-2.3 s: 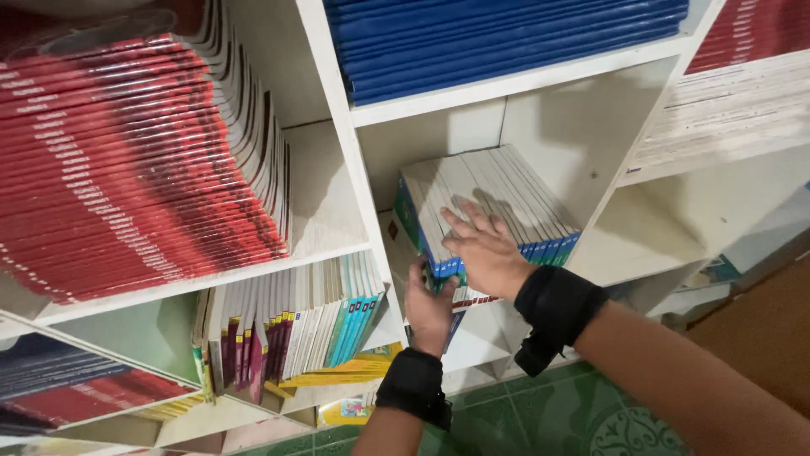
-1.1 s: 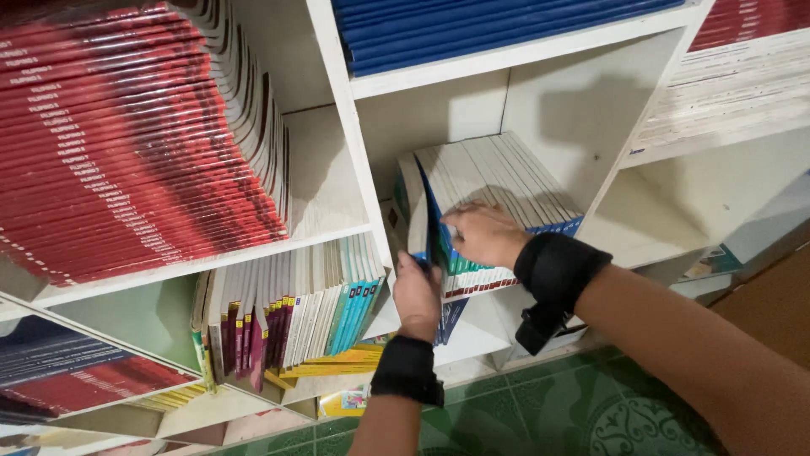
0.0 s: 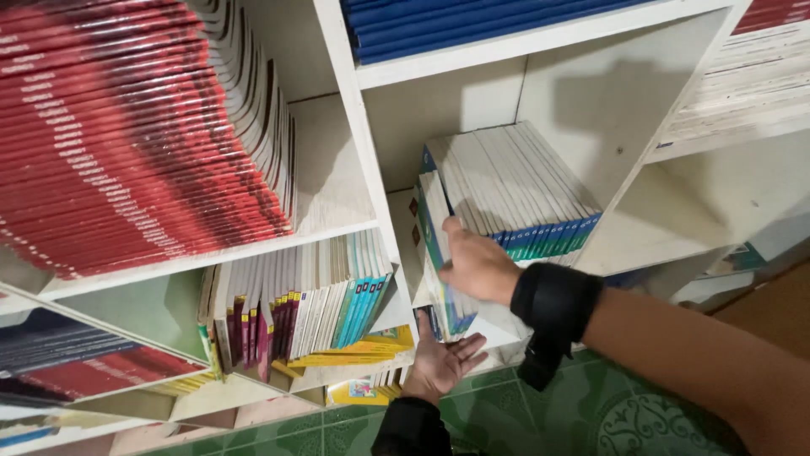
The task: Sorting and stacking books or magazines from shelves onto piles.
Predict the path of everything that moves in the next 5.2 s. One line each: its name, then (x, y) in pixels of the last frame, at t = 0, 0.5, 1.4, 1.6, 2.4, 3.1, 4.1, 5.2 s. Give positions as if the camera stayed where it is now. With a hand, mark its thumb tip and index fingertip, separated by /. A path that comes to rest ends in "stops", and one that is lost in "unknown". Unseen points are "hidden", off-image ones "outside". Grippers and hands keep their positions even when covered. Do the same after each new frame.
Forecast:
bunch of HOMES Guide English books: (439, 253) (449, 247) (448, 353) (463, 361) outside outside outside outside
left hand: (422, 313)/(467, 333) (438, 304)/(452, 299) (404, 360)/(411, 350) (410, 357)/(399, 345) outside/(559, 452) outside outside outside
right hand: (443, 272)/(447, 229) (443, 285)/(467, 240) (491, 342)/(477, 323) (530, 378)/(519, 337) outside outside outside outside

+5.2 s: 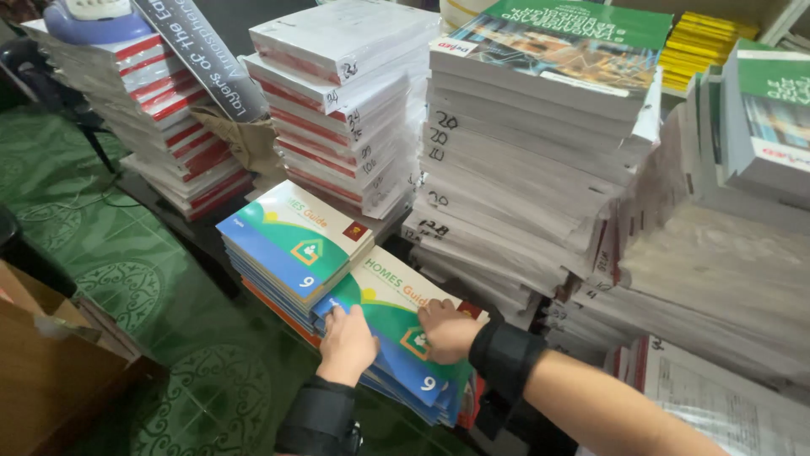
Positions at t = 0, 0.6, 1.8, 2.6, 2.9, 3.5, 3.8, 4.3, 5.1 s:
bunch of HOMES Guide English books: (397, 322) (399, 321) (378, 345) (385, 337) stops
left hand: (373, 340)/(358, 318) (390, 352)/(374, 315) (322, 352)/(310, 319) (267, 429)/(243, 391) outside outside unknown
right hand: (432, 348)/(424, 309) (435, 352)/(425, 307) (379, 337)/(372, 298) (326, 383)/(316, 349) (245, 444)/(232, 408) outside outside unknown

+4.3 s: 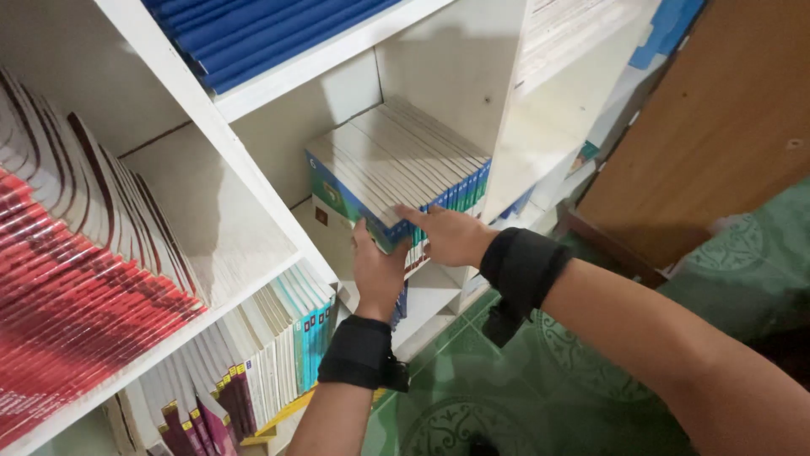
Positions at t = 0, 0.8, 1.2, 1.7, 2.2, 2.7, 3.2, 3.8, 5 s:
bunch of HOMES Guide Mathematics books: (358, 203) (352, 195) (375, 228) (381, 240) (410, 231) (482, 238) outside outside outside
left hand: (406, 243)/(364, 216) (397, 246)/(352, 223) (424, 296)/(383, 277) (390, 298)/(447, 314) (425, 292)/(438, 283) (453, 305)/(466, 289) outside outside outside
right hand: (429, 251)/(398, 203) (404, 253)/(380, 219) (364, 253)/(398, 218) (402, 254)/(413, 225) (457, 267)/(460, 225) (534, 311)/(534, 249) outside outside outside

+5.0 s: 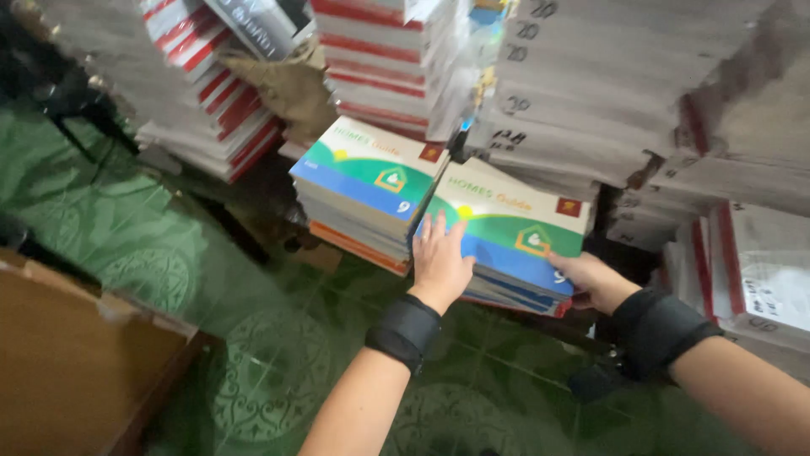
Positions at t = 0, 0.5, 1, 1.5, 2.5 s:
bunch of HOMES Guide Mathematics books: (506, 228) (493, 230) (496, 220) (504, 222) (493, 218)
left hand: (472, 259)/(463, 216) (522, 255)/(517, 231) (580, 271)/(543, 235) (577, 276)/(550, 229) (553, 260)/(532, 220)
right hand: (549, 251)/(548, 268) (542, 248)/(572, 274) (569, 256)/(578, 256) (578, 249)/(580, 240) (562, 245)/(546, 209)

